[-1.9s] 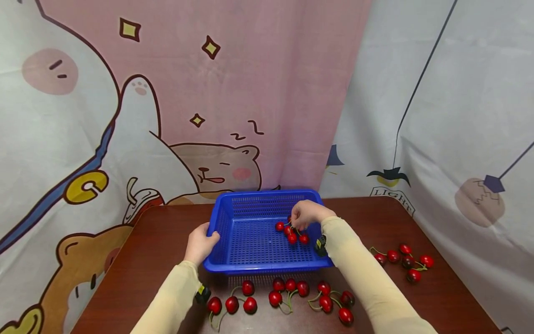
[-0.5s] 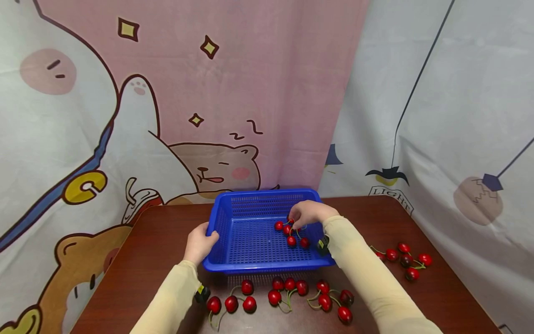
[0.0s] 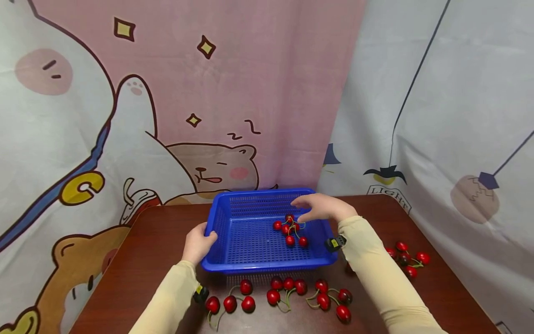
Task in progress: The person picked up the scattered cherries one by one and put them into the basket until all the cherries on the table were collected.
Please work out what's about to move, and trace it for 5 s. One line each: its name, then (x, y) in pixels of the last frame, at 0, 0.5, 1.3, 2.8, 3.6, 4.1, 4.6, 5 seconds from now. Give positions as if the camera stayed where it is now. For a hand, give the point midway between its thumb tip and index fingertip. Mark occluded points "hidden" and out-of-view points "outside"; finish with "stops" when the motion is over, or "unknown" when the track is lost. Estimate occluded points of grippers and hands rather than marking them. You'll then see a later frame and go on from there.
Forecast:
pair of red cherries: hidden (357, 265) (357, 265) (357, 265) (357, 264) (358, 261) (355, 246) (351, 222)
right hand: (297, 214) (314, 209) (342, 220) (349, 255) (349, 255) (353, 249) (353, 235) (352, 213)

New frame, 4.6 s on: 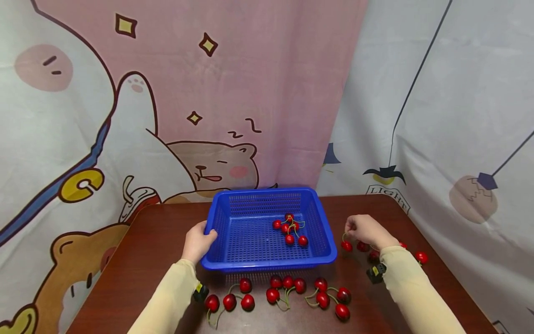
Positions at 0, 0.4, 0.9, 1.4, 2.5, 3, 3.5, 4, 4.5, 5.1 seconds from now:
pair of red cherries: (355, 245) (351, 221) (336, 210) (302, 208) (278, 233) (275, 236) (269, 243) stops
right hand: (352, 235) (352, 212) (337, 201) (302, 200) (280, 226) (280, 229) (280, 225) (280, 216) (288, 205) (314, 202)

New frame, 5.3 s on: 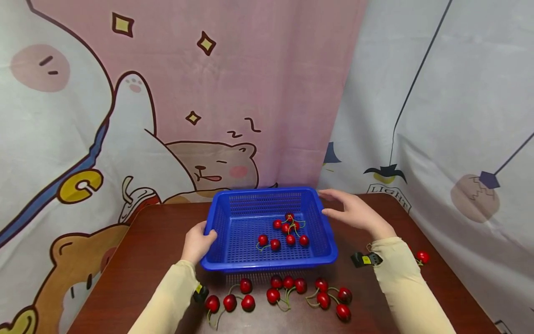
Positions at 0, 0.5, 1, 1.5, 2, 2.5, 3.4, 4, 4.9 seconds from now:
pair of red cherries: (382, 254) (382, 254) (382, 254) (382, 254) (382, 254) (377, 255) (375, 252) (360, 224) (311, 200)
right hand: (324, 203) (346, 217) (358, 229) (372, 238) (375, 244) (374, 244) (375, 242) (368, 218) (321, 191)

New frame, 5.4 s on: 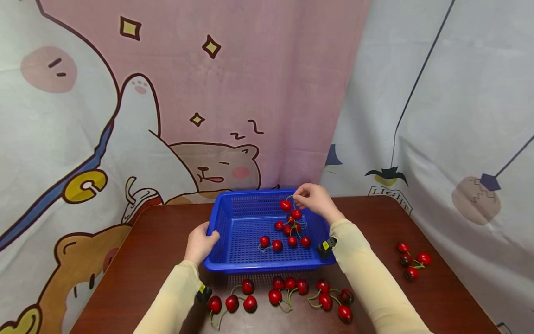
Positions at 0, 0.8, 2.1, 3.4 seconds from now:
pair of red cherries: (291, 209) (285, 227) (288, 233) (288, 233)
right hand: (297, 200) (287, 218) (298, 211) (357, 216)

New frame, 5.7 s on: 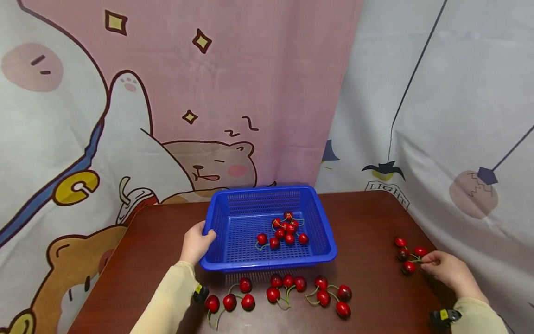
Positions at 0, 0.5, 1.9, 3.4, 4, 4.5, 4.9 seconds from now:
pair of red cherries: (406, 262) (406, 261) (399, 258) (386, 228) (354, 202) (314, 192) (291, 187)
right hand: (428, 267) (425, 264) (418, 263) (403, 240) (371, 213) (331, 200) (308, 194)

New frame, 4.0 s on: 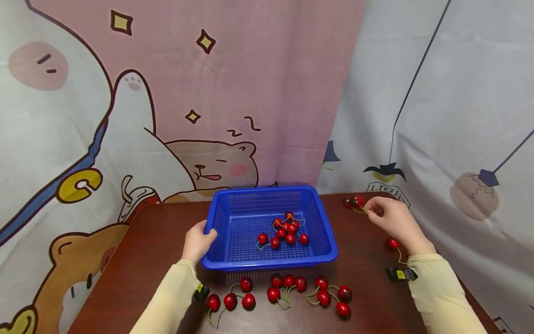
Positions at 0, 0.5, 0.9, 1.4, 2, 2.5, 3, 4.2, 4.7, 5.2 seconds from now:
pair of red cherries: (355, 202) (315, 193) (292, 187) (276, 193) (282, 212) stops
right hand: (372, 213) (332, 201) (309, 194) (294, 199) (294, 205) (294, 206) (288, 205) (340, 200) (369, 217) (389, 239)

